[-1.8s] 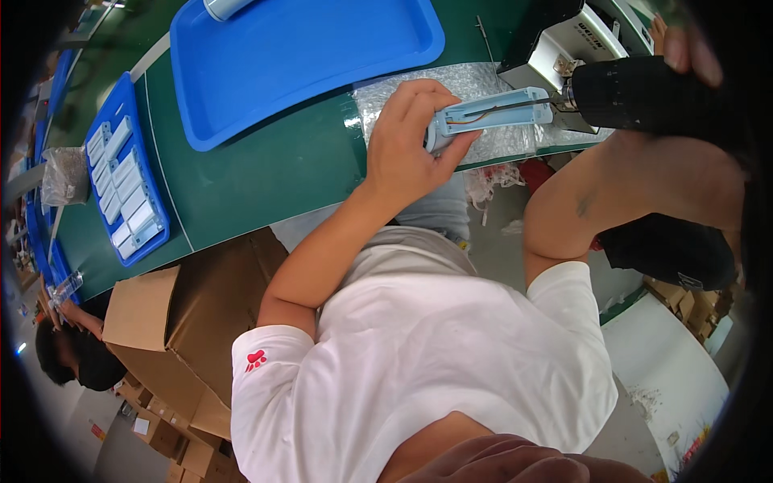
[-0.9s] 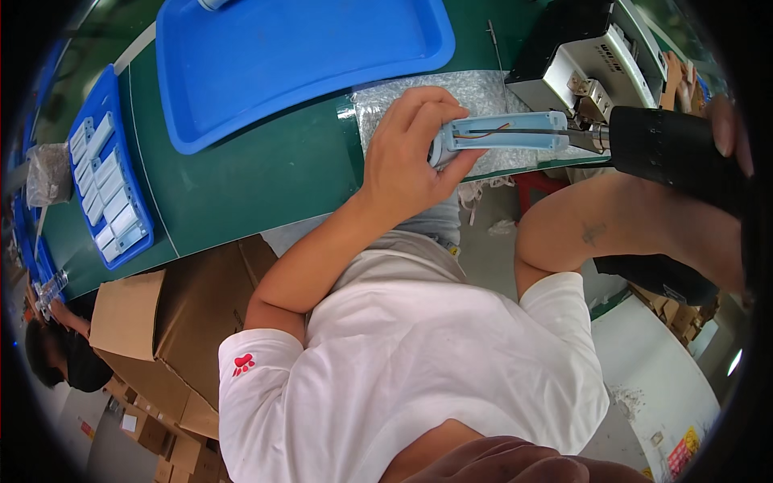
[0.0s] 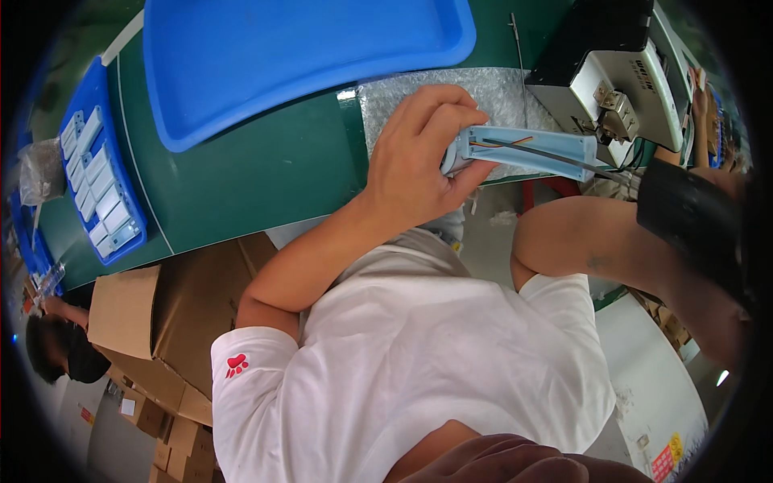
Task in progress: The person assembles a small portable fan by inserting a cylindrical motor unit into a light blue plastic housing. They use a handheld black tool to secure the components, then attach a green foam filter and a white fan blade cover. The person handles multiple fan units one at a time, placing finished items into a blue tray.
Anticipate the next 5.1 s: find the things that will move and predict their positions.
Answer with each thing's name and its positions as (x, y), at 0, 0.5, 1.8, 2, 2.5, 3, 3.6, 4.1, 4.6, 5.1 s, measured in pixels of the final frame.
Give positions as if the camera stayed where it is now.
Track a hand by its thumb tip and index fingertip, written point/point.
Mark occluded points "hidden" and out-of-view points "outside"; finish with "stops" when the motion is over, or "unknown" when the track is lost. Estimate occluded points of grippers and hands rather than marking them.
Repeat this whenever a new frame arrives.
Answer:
black electric screwdriver: (688, 217) (718, 284) (745, 239) hidden (733, 231) (707, 164) (696, 161) (720, 182) (737, 201) (720, 182)
light blue handheld fan housing: (513, 149) (174, 26) hidden hidden hidden hidden hidden hidden hidden hidden
light blue handheld fan housing: outside outside outside (397, 64) (509, 130) (505, 122) (507, 125) (488, 112) (489, 117) (502, 121)
left hand: (488, 158)/(482, 121) (176, 35)/(203, 21) (208, 35)/outside (431, 171)/(405, 57) (498, 149)/(495, 117) (496, 147)/(484, 114) (496, 150)/(484, 116) (489, 141)/(480, 105) (491, 145)/(482, 109) (494, 146)/(485, 113)

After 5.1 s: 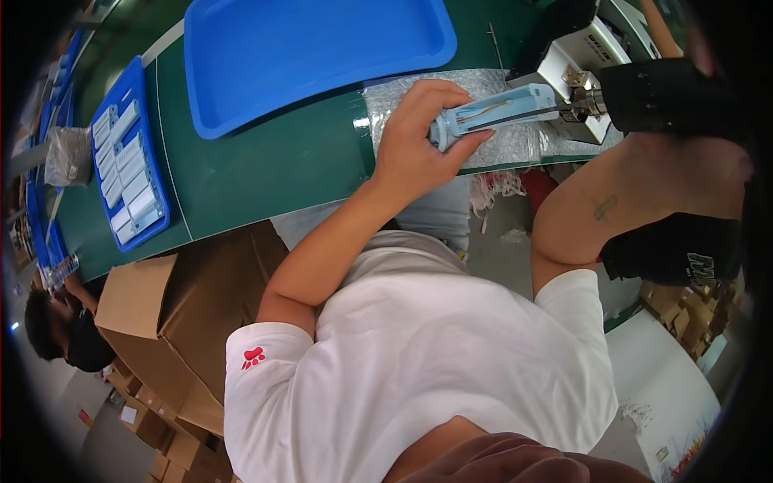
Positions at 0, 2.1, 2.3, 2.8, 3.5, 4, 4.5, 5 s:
black electric screwdriver: (668, 97) (694, 126) (703, 172) (661, 107) (647, 103) (655, 98) hidden hidden
light blue handheld fan housing: (487, 115) (473, 112) (484, 116) (496, 120) (499, 126) (495, 118) (334, 94) outside
left hand: (480, 135)/(468, 105) (473, 133)/(460, 105) (475, 134)/(466, 106) (485, 137)/(474, 106) (486, 140)/(472, 108) (483, 139)/(469, 107) (323, 109)/(341, 87) outside

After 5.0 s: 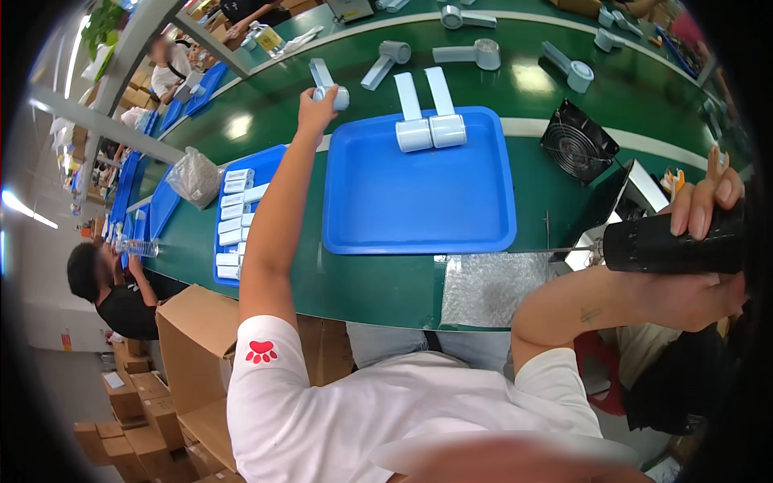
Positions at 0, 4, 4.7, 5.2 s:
black electric screwdriver: (670, 244) hidden hidden (609, 266)
light blue handheld fan housing: (412, 122) (521, 284) (529, 288) (530, 289)
left hand: (336, 86)/(318, 91) (518, 300)/(512, 278) (522, 304)/(515, 281) (522, 305)/(514, 280)

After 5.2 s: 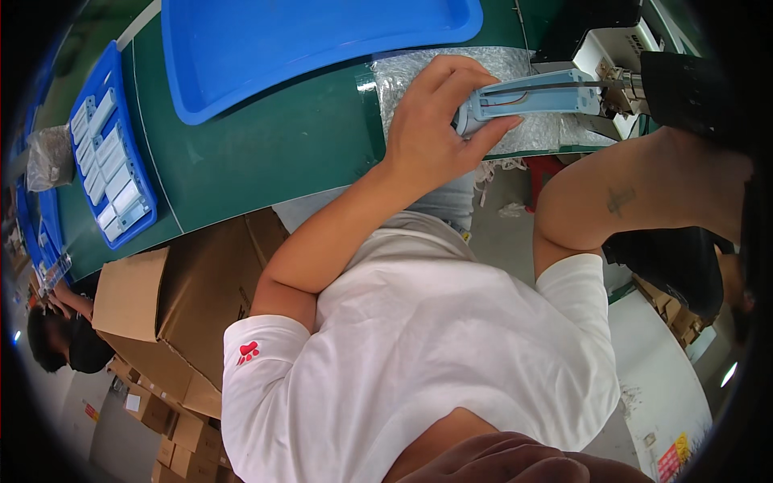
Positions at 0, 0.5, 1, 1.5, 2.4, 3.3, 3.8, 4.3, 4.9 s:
black electric screwdriver: (697, 97) (689, 112) hidden hidden (704, 143) (698, 175) hidden (735, 171) (714, 140)
light blue handheld fan housing: (522, 99) (522, 113) (515, 98) (510, 98) (525, 113) (524, 124) (510, 103) (503, 97) (529, 111)
left hand: (507, 124)/(491, 87) (506, 127)/(493, 94) (503, 121)/(492, 86) (501, 121)/(487, 84) (505, 128)/(499, 95) (499, 136)/(501, 100) (496, 122)/(489, 88) (497, 119)/(485, 86) (508, 123)/(500, 93)

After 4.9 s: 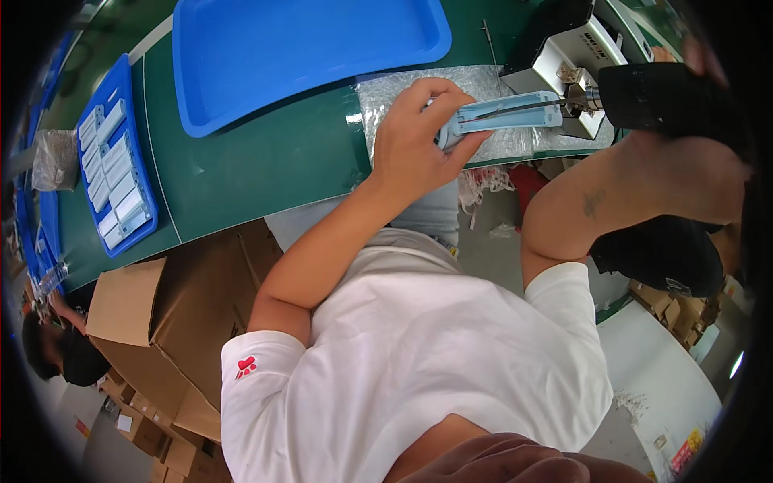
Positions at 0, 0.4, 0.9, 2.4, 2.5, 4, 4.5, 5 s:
black electric screwdriver: (664, 100) (656, 106) (650, 127) (709, 79) hidden (686, 125) (668, 121) (651, 118)
light blue handheld fan housing: (495, 117) (497, 120) (500, 130) outside outside hidden hidden hidden
light blue handheld fan housing: hidden hidden hidden outside outside (492, 112) (494, 112) (499, 123)
left hand: (480, 132)/(469, 104) (479, 133)/(470, 105) (477, 144)/(470, 110) outside outside (478, 130)/(479, 94) (480, 130)/(477, 91) (482, 134)/(481, 103)

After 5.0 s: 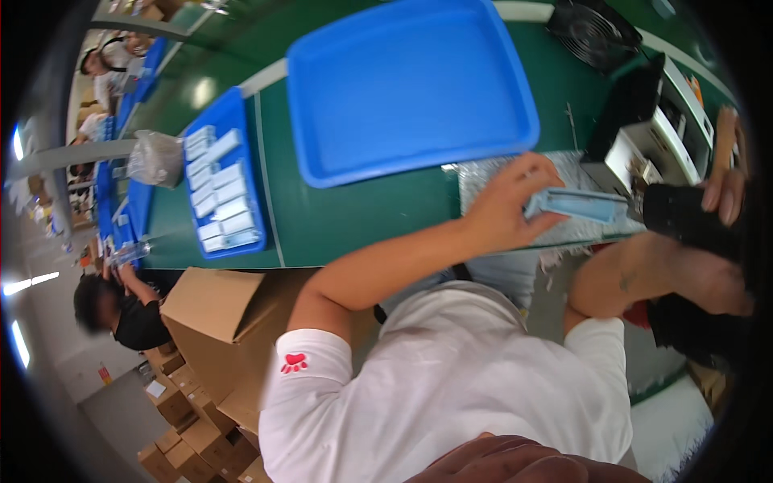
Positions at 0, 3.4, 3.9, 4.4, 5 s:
black electric screwdriver: (691, 217) (703, 228) (709, 237) (716, 245) (701, 208)
light blue handheld fan housing: (572, 205) (572, 195) (562, 189) (565, 191) (574, 198)

